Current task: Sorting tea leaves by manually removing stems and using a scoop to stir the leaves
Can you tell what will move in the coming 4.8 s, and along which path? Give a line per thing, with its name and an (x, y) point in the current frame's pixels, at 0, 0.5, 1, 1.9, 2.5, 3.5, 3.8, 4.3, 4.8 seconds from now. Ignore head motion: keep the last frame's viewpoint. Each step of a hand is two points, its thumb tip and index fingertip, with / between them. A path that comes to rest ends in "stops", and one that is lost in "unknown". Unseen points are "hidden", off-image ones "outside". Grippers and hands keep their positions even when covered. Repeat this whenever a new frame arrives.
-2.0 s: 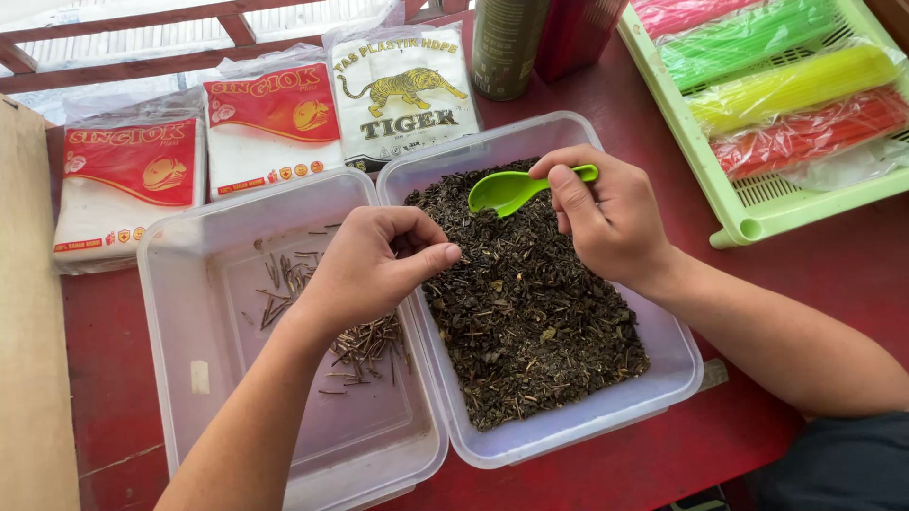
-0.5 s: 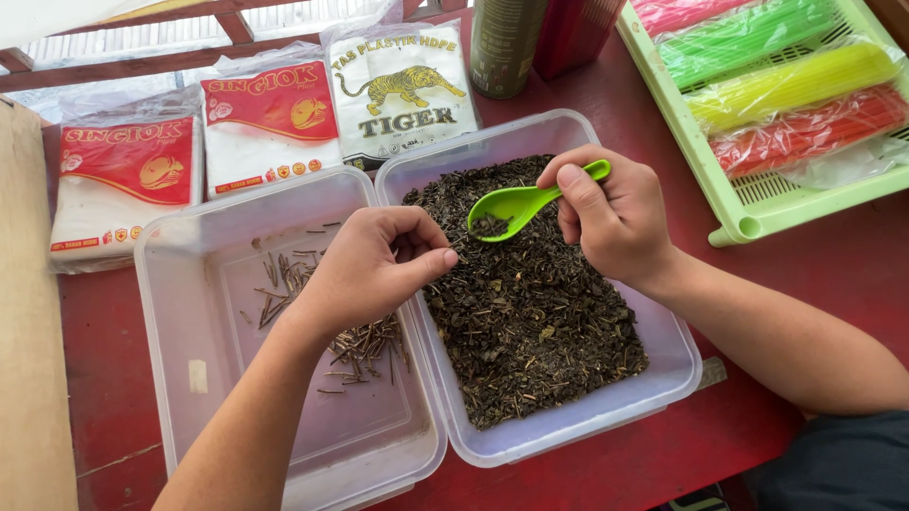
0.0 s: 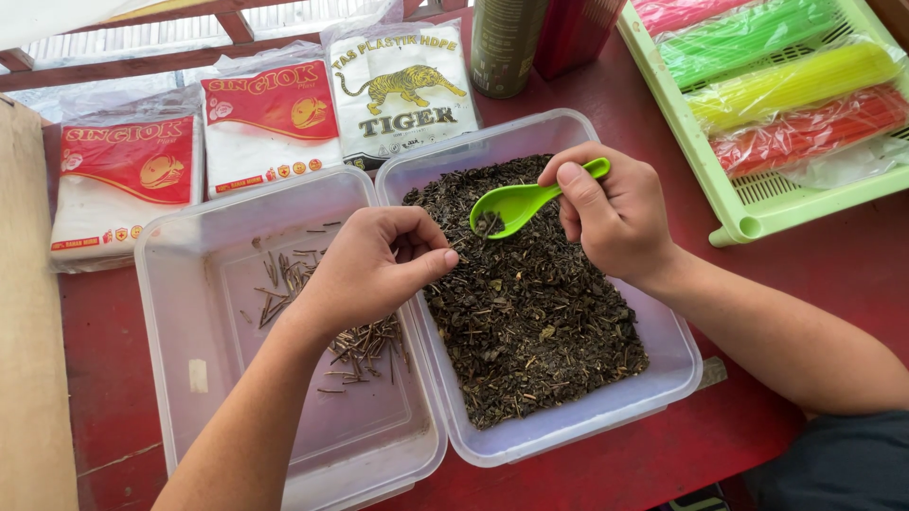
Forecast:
left hand: (451, 261)/(450, 261) (449, 252)/(451, 259) (454, 258)/(458, 258) (454, 269)/(448, 267) (449, 249)/(463, 254) (328, 292)/(293, 319) (380, 275)/(351, 299) (481, 246)/(448, 252) (462, 238)/(457, 247)

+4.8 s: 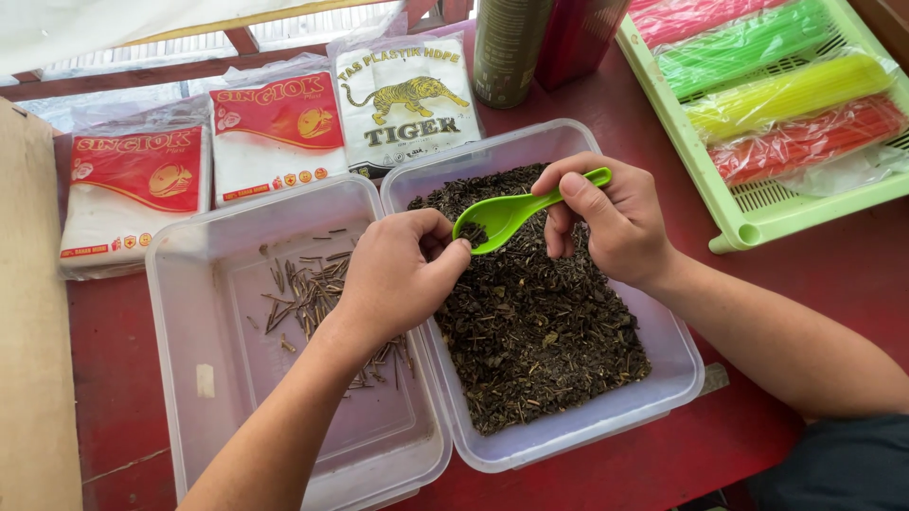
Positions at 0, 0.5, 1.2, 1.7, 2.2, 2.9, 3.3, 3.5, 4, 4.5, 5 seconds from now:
green plastic scoop: (513, 213) (518, 210) (520, 207) (522, 208) (520, 209) (520, 206) (521, 203) (522, 204) (525, 197) stops
left hand: (464, 246)/(459, 255) (455, 254)/(459, 260) (458, 265)/(455, 266) (464, 257)/(458, 258) (459, 251)/(463, 253) (459, 247)/(464, 252) (460, 256)/(463, 256) (459, 250)/(463, 255) (459, 255)/(462, 254) stops
right hand: (569, 175)/(540, 190) (573, 172)/(542, 186) (576, 172)/(547, 185) (580, 171)/(547, 185) (576, 175)/(545, 190) (576, 175)/(546, 186) (574, 175)/(548, 183) (574, 176)/(549, 186) (577, 180)/(551, 189) (588, 187)/(562, 194) (576, 185)/(553, 193)

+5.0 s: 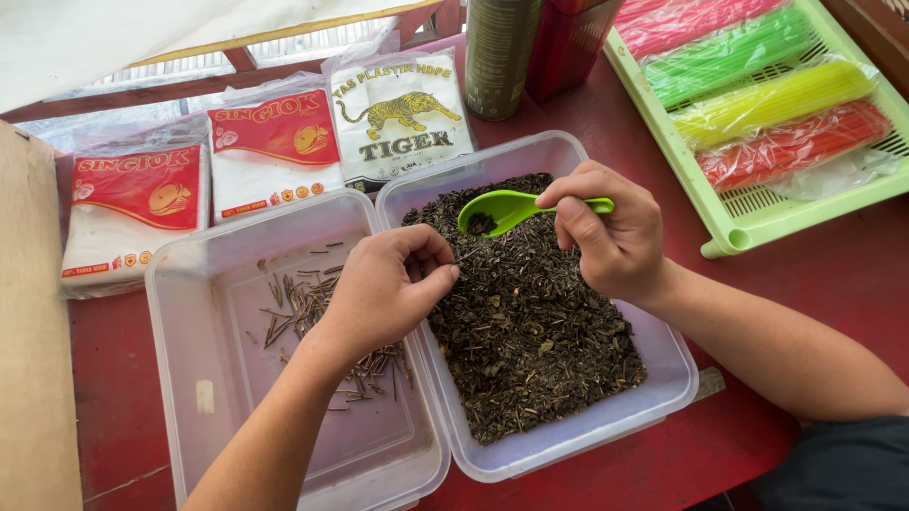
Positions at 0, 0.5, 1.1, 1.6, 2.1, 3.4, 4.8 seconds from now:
green plastic scoop: (518, 209) (514, 211) (513, 202) (520, 190) (504, 224) (492, 198) (507, 178)
left hand: (452, 272)/(455, 270) (449, 258)/(457, 267) (445, 257)/(451, 268) (438, 253)/(446, 262) (437, 250)/(443, 260) (430, 238)/(442, 255) (430, 243)/(439, 254)
right hand: (566, 196)/(544, 204) (552, 198)/(531, 205) (541, 197)/(523, 200) (538, 200)/(523, 195) (522, 240)/(504, 237) (512, 220)/(500, 202) (526, 195)/(514, 179)

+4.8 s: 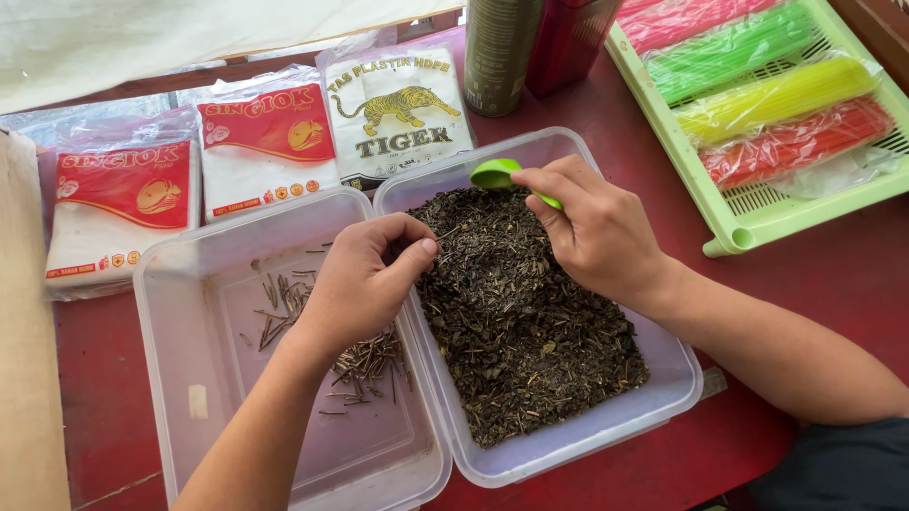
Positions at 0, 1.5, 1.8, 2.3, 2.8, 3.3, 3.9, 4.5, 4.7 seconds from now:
green plastic scoop: (510, 176) (512, 212) (519, 188) (508, 212) (509, 217) (505, 207) (523, 193) (499, 207) (492, 209)
left hand: (431, 242)/(440, 254) (431, 244)/(439, 253) (431, 242)/(437, 253) (432, 251)/(440, 253) (417, 241)/(418, 252) (310, 314)/(302, 328) (436, 280)/(423, 289) (413, 221)/(411, 263) (428, 230)/(423, 264)
right hand: (530, 193)/(518, 177) (525, 241)/(513, 235) (538, 211)/(525, 195) (534, 232)/(515, 215) (535, 236)/(515, 220) (534, 232)/(514, 207) (535, 203)/(530, 189) (530, 232)/(513, 206) (505, 229)/(492, 215)

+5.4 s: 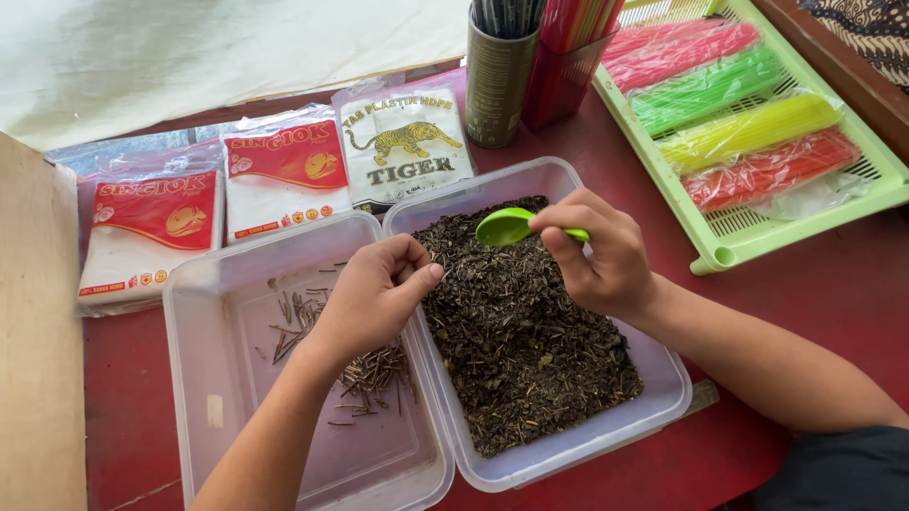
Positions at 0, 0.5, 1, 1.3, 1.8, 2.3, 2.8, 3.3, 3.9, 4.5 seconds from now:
green plastic scoop: (520, 226) (534, 200) (515, 222) (525, 229) (526, 246) (529, 261) (534, 261) (537, 257) (534, 255) (530, 245)
left hand: (435, 269)/(430, 280) (439, 272)/(433, 282) (439, 274)/(433, 281) (439, 273)/(432, 280) (438, 274)/(432, 281) (437, 275)/(433, 281) (441, 276)/(433, 282) (443, 282)/(437, 280) (517, 312)/(508, 307) (479, 304)/(481, 305)
right hand: (543, 230)/(527, 220) (528, 210)/(532, 210) (526, 217)/(521, 221) (537, 216)/(530, 226) (551, 237)/(536, 242) (563, 264)/(545, 261) (564, 238)/(549, 249) (559, 224)/(547, 245) (550, 223)/(544, 240) (552, 227)/(540, 235)

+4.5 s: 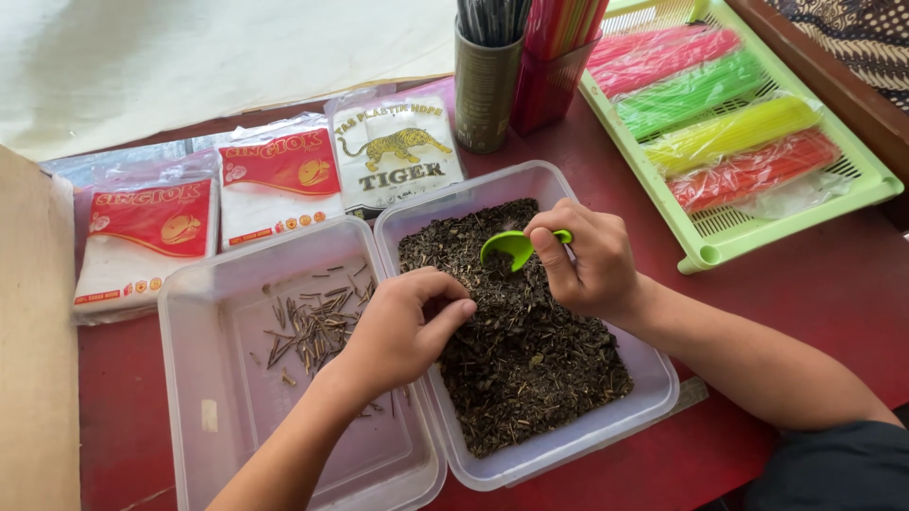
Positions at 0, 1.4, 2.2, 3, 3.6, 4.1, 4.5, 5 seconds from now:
green plastic scoop: (517, 246) (508, 244) (505, 248) (498, 219) (490, 214) (500, 254) (510, 249) (509, 244)
left hand: (469, 304)/(471, 305) (458, 305)/(460, 279) (455, 295)/(460, 291) (453, 291)/(454, 292) (444, 283)/(454, 283) (448, 284)/(453, 285) (446, 284)/(449, 288) (449, 293)/(445, 297)
right hand: (537, 227)/(526, 236) (542, 254)/(525, 245) (539, 263)/(521, 251) (526, 211)/(514, 206) (501, 233)/(494, 220) (519, 268)/(505, 267) (543, 260)/(524, 252) (545, 247)/(528, 239)

